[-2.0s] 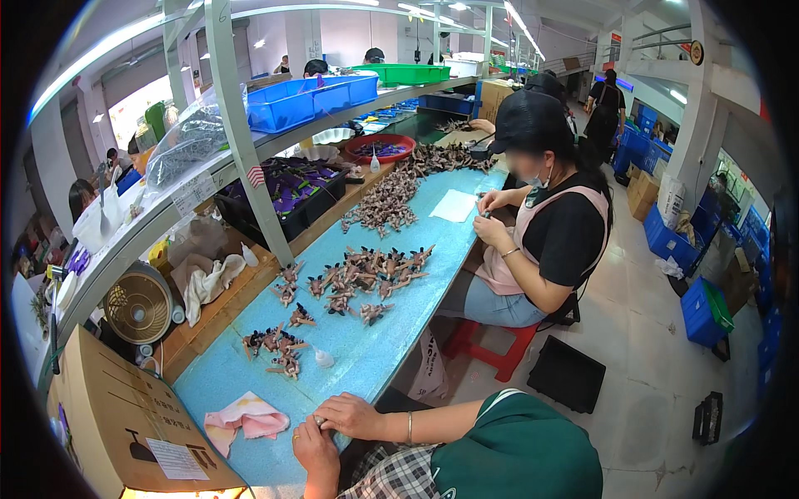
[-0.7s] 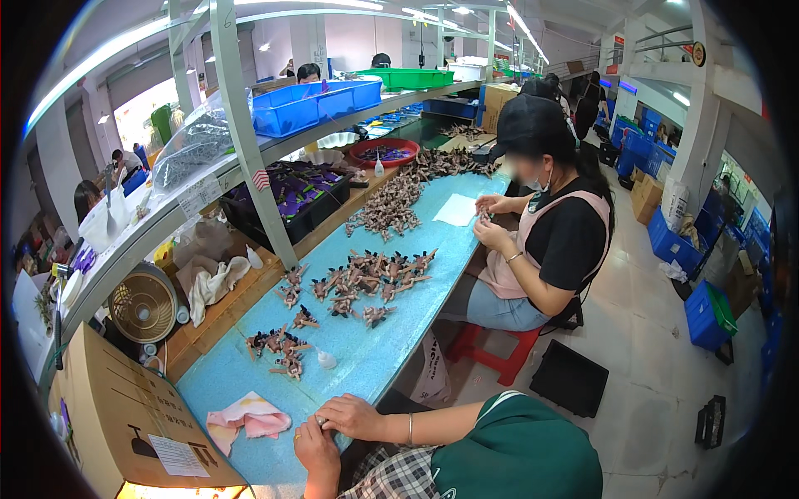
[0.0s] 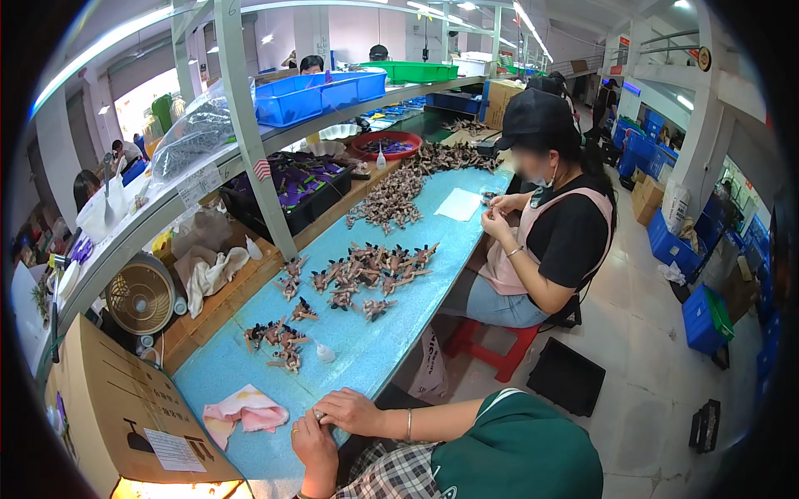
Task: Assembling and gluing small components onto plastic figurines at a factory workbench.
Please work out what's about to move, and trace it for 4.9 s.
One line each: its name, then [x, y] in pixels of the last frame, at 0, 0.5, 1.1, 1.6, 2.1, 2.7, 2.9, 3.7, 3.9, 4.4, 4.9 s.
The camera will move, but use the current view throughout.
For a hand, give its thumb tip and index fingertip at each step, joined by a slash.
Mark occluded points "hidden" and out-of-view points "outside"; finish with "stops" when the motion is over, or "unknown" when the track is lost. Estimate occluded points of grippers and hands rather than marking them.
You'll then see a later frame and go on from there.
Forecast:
small brown and white plastic figurine: [320, 417] [328, 419] [328, 413] [329, 412] [329, 411] [327, 438] [327, 438] [341, 448] [342, 449] [337, 439] [326, 451]
left hand: [324, 420]/[315, 415] [330, 422]/[322, 415] [332, 422]/[313, 408] [334, 422]/[315, 407] [332, 425]/[313, 407] [314, 437]/[339, 428] [307, 435]/[337, 429] [320, 436]/[349, 442] [321, 438]/[350, 444] [302, 442]/[319, 438] [310, 443]/[325, 442]

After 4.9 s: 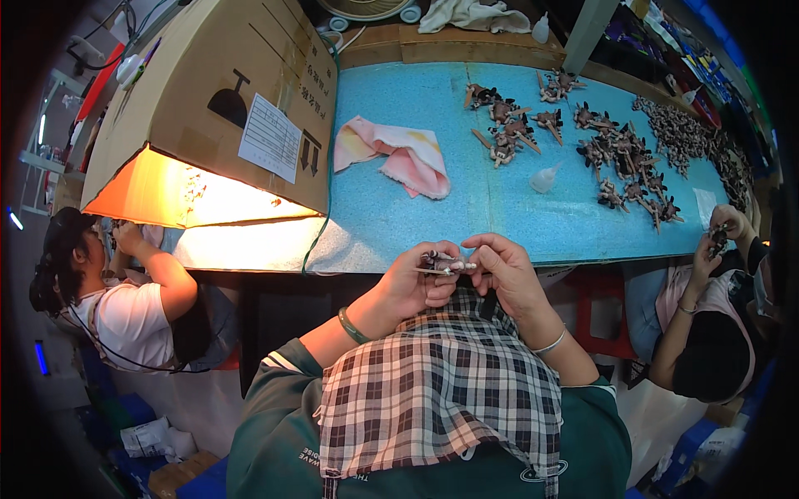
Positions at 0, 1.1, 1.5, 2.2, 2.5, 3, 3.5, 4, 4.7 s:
small brown and white plastic figurine: [446, 264] [460, 303] [462, 304] [462, 303] [464, 301] [465, 302] [463, 303] [466, 264] [459, 269]
left hand: [440, 243]/[455, 256] [460, 283]/[469, 294] [465, 287]/[472, 296] [464, 286]/[473, 297] [465, 286]/[473, 299] [471, 290]/[477, 306] [471, 293]/[471, 308] [463, 277]/[458, 251] [453, 279]/[450, 261]
right hand: [479, 247]/[465, 247] [476, 310]/[495, 303] [477, 312]/[493, 305] [476, 312]/[489, 305] [477, 311]/[491, 300] [484, 311]/[483, 301] [479, 317]/[477, 302] [506, 247]/[494, 246] [475, 271]/[468, 255]

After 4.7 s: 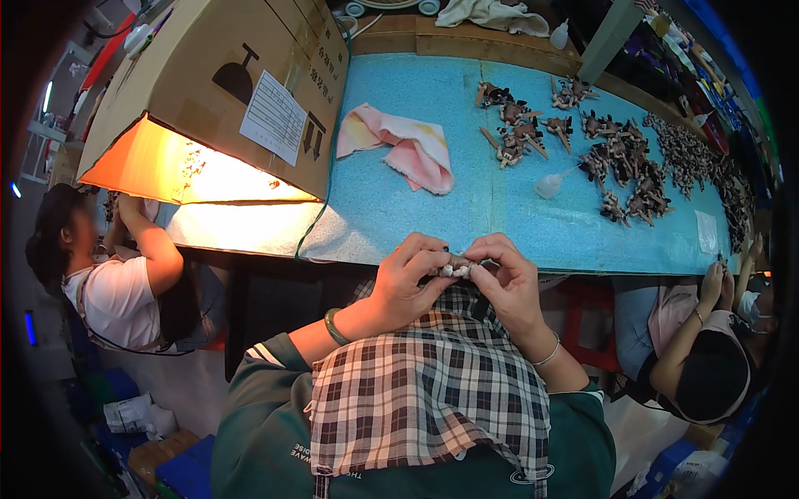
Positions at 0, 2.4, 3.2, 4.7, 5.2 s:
small brown and white plastic figurine: [508, 150] [508, 150] [482, 168] [427, 230] [428, 231]
small white glue bottle: [549, 186] [560, 186] [555, 198] [505, 285] [504, 286]
left hand: [449, 277]/[448, 259] [366, 300]/[368, 287] [491, 186]/[484, 157] [444, 245]/[432, 223] [443, 245]/[433, 221]
right hand: [472, 271]/[467, 255] [555, 188]/[563, 169] [549, 202]/[557, 179] [493, 293]/[515, 282] [493, 295]/[513, 285]

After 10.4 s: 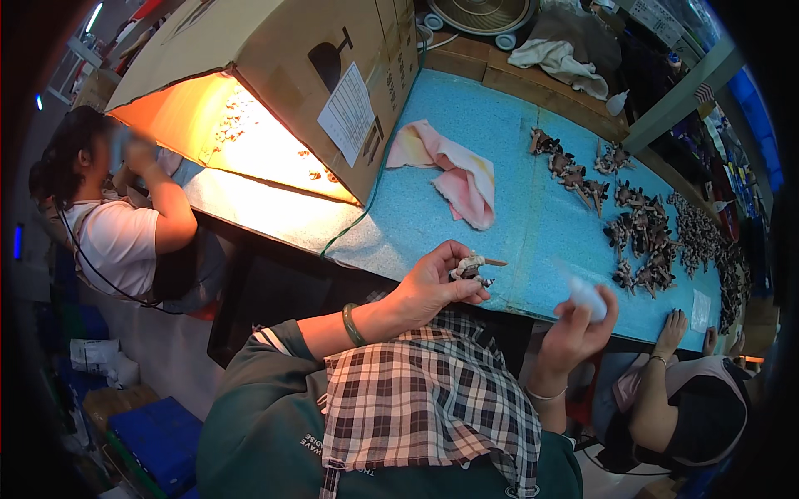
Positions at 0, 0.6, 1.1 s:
small brown and white plastic figurine: [468, 268] [430, 260] [273, 245]
small white glue bottle: [586, 297] [580, 232] hidden
left hand: [475, 283]/[472, 262] [439, 275]/[435, 253] [281, 256]/[268, 237]
right hand: [579, 300]/[599, 283] [582, 245]/[597, 223] [335, 215]/[318, 205]

